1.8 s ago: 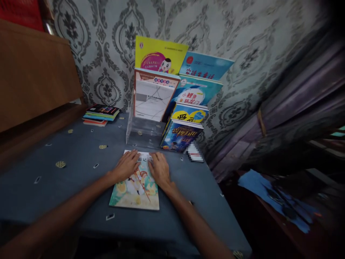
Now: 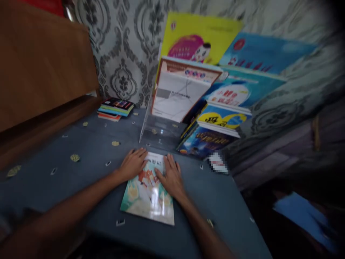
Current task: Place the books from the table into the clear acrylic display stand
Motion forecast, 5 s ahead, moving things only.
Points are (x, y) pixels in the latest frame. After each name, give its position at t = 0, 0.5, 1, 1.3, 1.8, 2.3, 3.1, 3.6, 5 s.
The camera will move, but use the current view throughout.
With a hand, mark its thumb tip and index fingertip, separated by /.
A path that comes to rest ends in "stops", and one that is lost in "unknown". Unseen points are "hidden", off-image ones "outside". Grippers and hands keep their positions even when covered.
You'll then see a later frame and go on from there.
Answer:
Journey to the West picture book: (150, 186) (150, 183) (150, 183) (150, 183) (150, 183) (154, 189) (159, 176) (157, 174) (162, 155)
left hand: (146, 160)/(148, 153) (145, 160)/(148, 153) (144, 162)/(145, 152) (142, 176)/(139, 161) (136, 163)/(135, 156) (143, 168)/(143, 163) (139, 150)/(143, 161) unknown
right hand: (156, 168)/(162, 157) (153, 199)/(161, 177) (153, 211)/(160, 186) (153, 212)/(160, 186) (157, 212)/(162, 187) (172, 190)/(175, 175) (186, 168)/(179, 153) (186, 170)/(181, 156) (188, 147)/(176, 153)

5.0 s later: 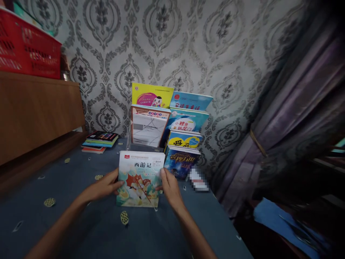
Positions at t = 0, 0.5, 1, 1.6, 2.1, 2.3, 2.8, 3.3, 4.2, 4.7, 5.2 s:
Journey to the West picture book: (140, 180) (140, 179) (140, 181) (141, 180) (140, 180) (140, 180) (143, 173) (147, 162) (148, 135) (152, 120) (150, 120)
left hand: (126, 182)/(130, 172) (127, 184)/(131, 170) (126, 188)/(132, 169) (126, 188)/(132, 168) (125, 188)/(131, 167) (126, 188)/(132, 168) (126, 178)/(129, 166) (127, 161)/(130, 149) (133, 130)/(132, 120) (134, 124)/(136, 114) unknown
right hand: (160, 168)/(154, 176) (159, 171)/(155, 176) (158, 177)/(156, 182) (157, 177)/(156, 183) (157, 177)/(155, 182) (157, 178)/(155, 183) (160, 173)/(159, 178) (164, 168)/(160, 158) (164, 140)/(161, 134) (166, 122)/(164, 121) (163, 120)/(161, 119)

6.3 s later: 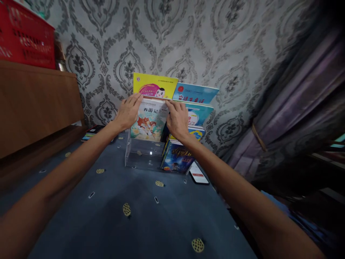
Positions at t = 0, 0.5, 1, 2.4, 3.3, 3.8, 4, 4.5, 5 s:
left hand: (136, 110)/(144, 95) (133, 111)/(141, 96) (128, 123)/(128, 112) (138, 116)/(140, 111) (126, 117)/(128, 115) (111, 140)/(109, 134) (116, 138)/(112, 131) (108, 142)/(108, 137) (98, 148)/(103, 143)
right hand: (169, 114)/(164, 101) (170, 117)/(165, 102) (163, 131)/(157, 124) (159, 136)/(155, 131) (155, 141)/(152, 136) (140, 183)/(134, 181) (140, 183)/(134, 180) (140, 184)/(134, 182) (139, 184)/(133, 183)

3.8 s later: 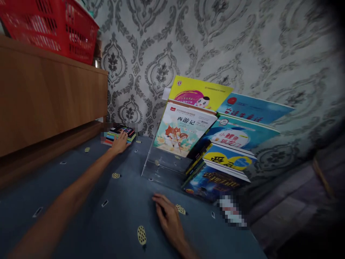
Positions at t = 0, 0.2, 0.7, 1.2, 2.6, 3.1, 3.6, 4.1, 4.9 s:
red and black magazine: (122, 132) (125, 131) (124, 132) (120, 138) (109, 189) (111, 198) (137, 254) outside (166, 255)
left hand: (130, 142)/(128, 135) (135, 141)/(132, 133) (126, 143)/(127, 138) (116, 149)/(121, 144) (97, 201)/(108, 191) (110, 186)/(110, 171) (124, 221)/(128, 195) (150, 212)/(151, 197) (151, 205)/(153, 192)
right hand: (158, 204)/(151, 198) (158, 204)/(151, 198) (158, 205)/(150, 200) (157, 204)/(150, 201) (156, 204)/(148, 202) (155, 205)/(147, 201) (158, 202)/(150, 195) (157, 205)/(151, 196) (155, 205)/(157, 191)

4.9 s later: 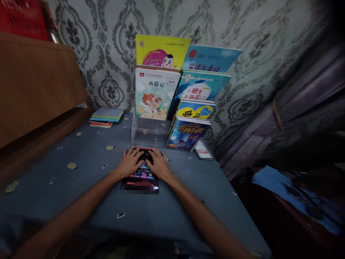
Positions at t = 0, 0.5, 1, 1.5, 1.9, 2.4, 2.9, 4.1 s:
left hand: (143, 160)/(144, 153) (143, 160)/(144, 153) (142, 160)/(144, 153) (148, 191)/(151, 173) (146, 195)/(149, 177) (144, 190)/(148, 179) (146, 189)/(146, 182) (134, 148)/(133, 146)
right hand: (146, 160)/(147, 151) (149, 165)/(148, 155) (151, 184)/(148, 170) (152, 188)/(148, 175) (152, 186)/(148, 177) (152, 192)/(148, 176) (158, 175)/(148, 168) (154, 161)/(157, 163)

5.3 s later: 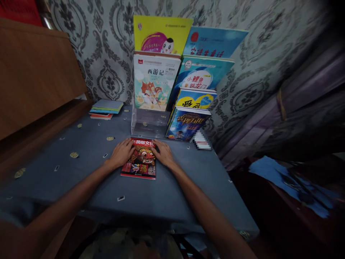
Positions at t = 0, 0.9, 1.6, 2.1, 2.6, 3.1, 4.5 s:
red and black magazine: (140, 158) (140, 158) (130, 155) (130, 155) (130, 155) (129, 154) (127, 154)
left hand: (134, 148)/(135, 143) (153, 174)/(156, 165) (143, 162)/(140, 159) (138, 161)/(140, 160) (139, 162)/(140, 161) (142, 167)/(139, 158) (123, 170)/(131, 165)
right hand: (152, 148)/(151, 142) (157, 147)/(151, 143) (155, 147)/(149, 144) (158, 144)/(154, 141) (159, 143)/(153, 141) (150, 150)/(148, 151) (139, 155)/(140, 146)

